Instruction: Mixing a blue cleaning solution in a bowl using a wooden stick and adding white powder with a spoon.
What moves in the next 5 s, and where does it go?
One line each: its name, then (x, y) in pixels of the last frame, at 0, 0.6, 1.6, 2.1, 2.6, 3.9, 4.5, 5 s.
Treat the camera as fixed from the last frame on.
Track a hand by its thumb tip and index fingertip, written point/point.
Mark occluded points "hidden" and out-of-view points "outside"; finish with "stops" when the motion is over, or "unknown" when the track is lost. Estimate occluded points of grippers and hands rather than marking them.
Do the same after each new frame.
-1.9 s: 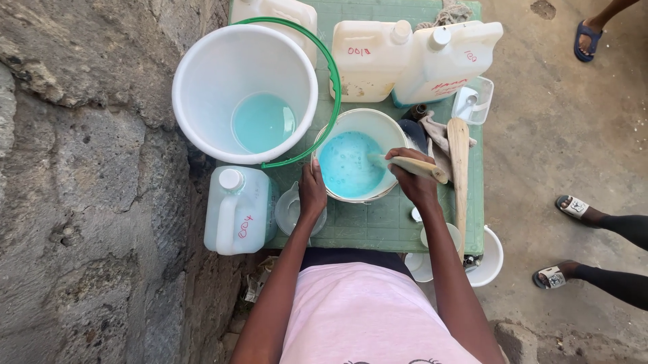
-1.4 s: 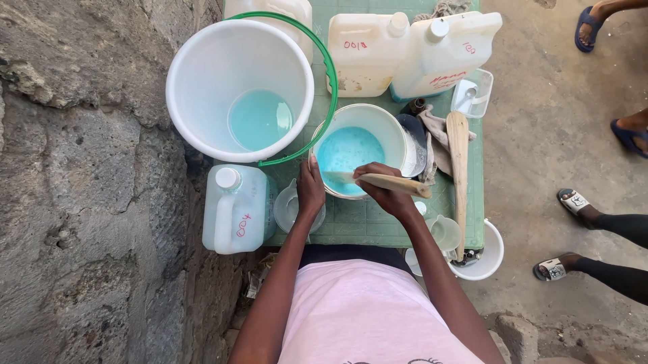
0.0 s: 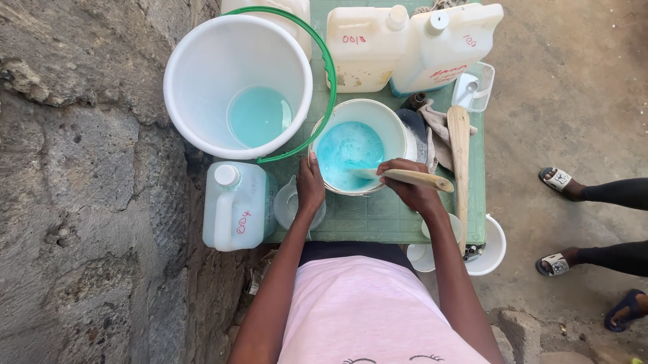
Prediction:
wooden stirring stick: (399, 176) (391, 149) (409, 157) (391, 152) (395, 178) (410, 156) (379, 157) (399, 169)
right hand: (383, 180)/(378, 174) (377, 147)/(371, 141) (388, 151)/(392, 147) (374, 145)/(372, 140) (376, 176)/(371, 172) (396, 149)/(399, 144) (358, 152)/(360, 146) (374, 165)/(375, 157)

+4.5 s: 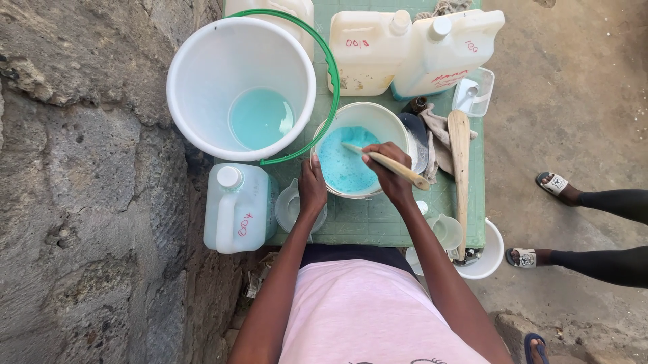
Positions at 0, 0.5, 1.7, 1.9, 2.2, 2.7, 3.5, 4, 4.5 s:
wooden stirring stick: (383, 161) (402, 172) (384, 186) (370, 182) (368, 159) (394, 158) (385, 154) (397, 155) (385, 165)
right hand: (361, 155)/(363, 149) (378, 168)/(379, 160) (361, 183)/(357, 177) (350, 180)/(345, 174) (351, 154)/(346, 149) (377, 162)/(373, 155) (366, 154)/(364, 150) (378, 148)/(377, 144) (362, 162)/(362, 162)

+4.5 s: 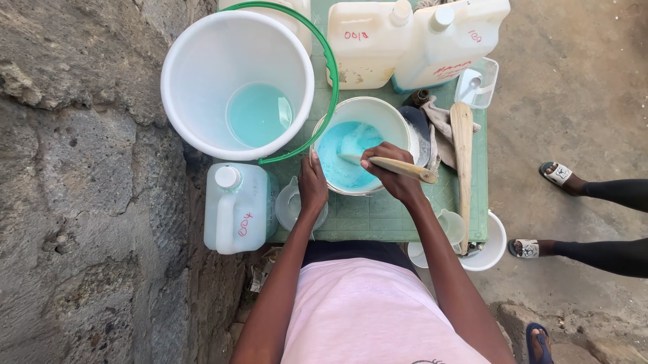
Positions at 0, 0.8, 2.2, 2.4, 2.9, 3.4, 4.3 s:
wooden stirring stick: (387, 164) (380, 147) (380, 152) (378, 172) (403, 166) (401, 171) (387, 151)
right hand: (363, 161)/(363, 160) (360, 146)/(356, 140) (359, 146)/(360, 143) (357, 165)/(356, 160) (382, 157)/(382, 152) (383, 164)/(386, 161) (369, 142)/(369, 137)

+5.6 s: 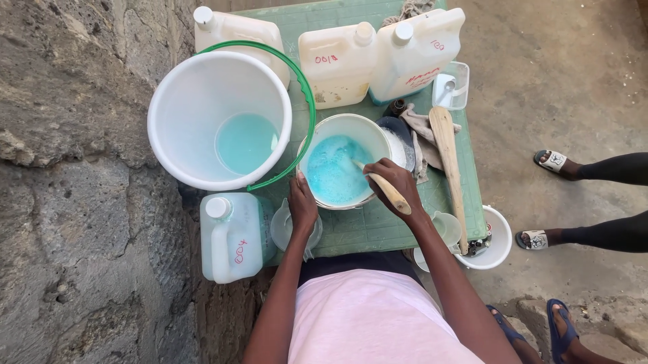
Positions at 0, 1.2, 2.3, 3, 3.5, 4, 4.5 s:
wooden stirring stick: (383, 184) (356, 201) (344, 219) (332, 225) stops
clear plastic tub of white powder: (451, 86) (451, 86) (451, 86) (451, 86) (451, 86) (455, 87) (478, 115)
small grey measuring spoon: (447, 91) (447, 91) (447, 91) (447, 91) (447, 91) (447, 91) (470, 120)
right hand: (368, 176)/(361, 171) (346, 192)/(345, 191) (343, 214)/(340, 211) (376, 176)/(374, 161) (472, 99)/(470, 106) (466, 104)/(462, 107) (483, 142)/(480, 141)

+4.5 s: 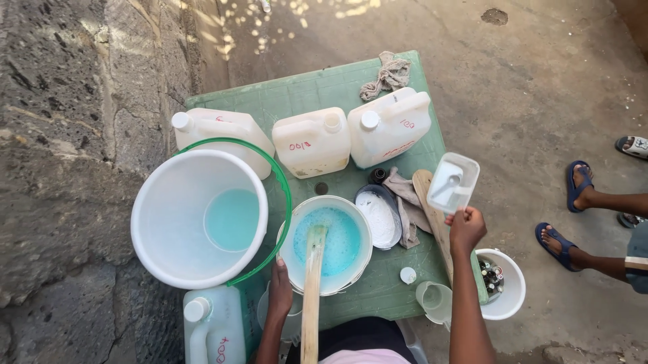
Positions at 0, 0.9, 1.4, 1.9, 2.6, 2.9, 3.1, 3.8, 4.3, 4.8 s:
clear plastic tub of white powder: (453, 183) (300, 320) (303, 320) (300, 311) (296, 303) (302, 294) (306, 280) (323, 253) (327, 252) (328, 252)
small grey measuring spoon: (447, 186) (298, 320) (301, 319) (302, 301) (295, 309) (312, 295) (324, 286) (341, 262) (335, 261) (321, 272)
left hand: (279, 261)/(282, 251) (263, 318)/(269, 289) (254, 318)/(274, 299) (262, 314)/(275, 298) (252, 312)/(268, 296) (253, 303)/(273, 285) (257, 287)/(280, 270) (283, 257)/(295, 249) (287, 259)/(299, 249) (292, 258)/(301, 250)
right hand: (461, 210)/(458, 208) (340, 320)/(335, 311) (333, 311)/(330, 293) (310, 311)/(315, 308) (308, 311)/(306, 316) (324, 300)/(324, 301) (331, 290)/(334, 287) (353, 267)/(353, 260) (348, 266)/(343, 263) (333, 274)/(328, 276)

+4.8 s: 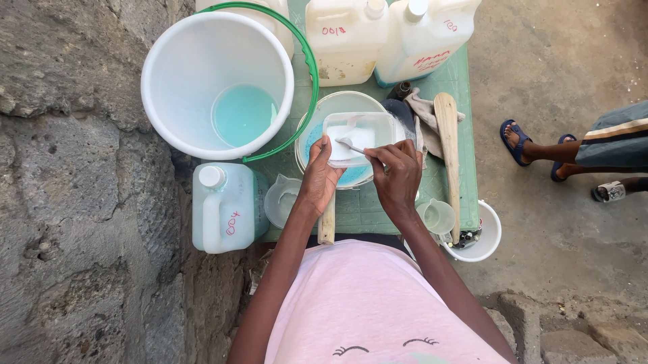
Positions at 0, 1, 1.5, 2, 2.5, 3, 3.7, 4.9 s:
small grey measuring spoon: (355, 149) (365, 150) (365, 153) (382, 148) (392, 149) (396, 142) (363, 153) (391, 132)
right hand: (367, 154)/(363, 152) (379, 156)/(377, 150) (380, 153)/(377, 149) (399, 147)/(395, 144) (418, 140)/(404, 141) (422, 132)/(410, 134) (383, 136)/(374, 141) (423, 122)/(406, 120)

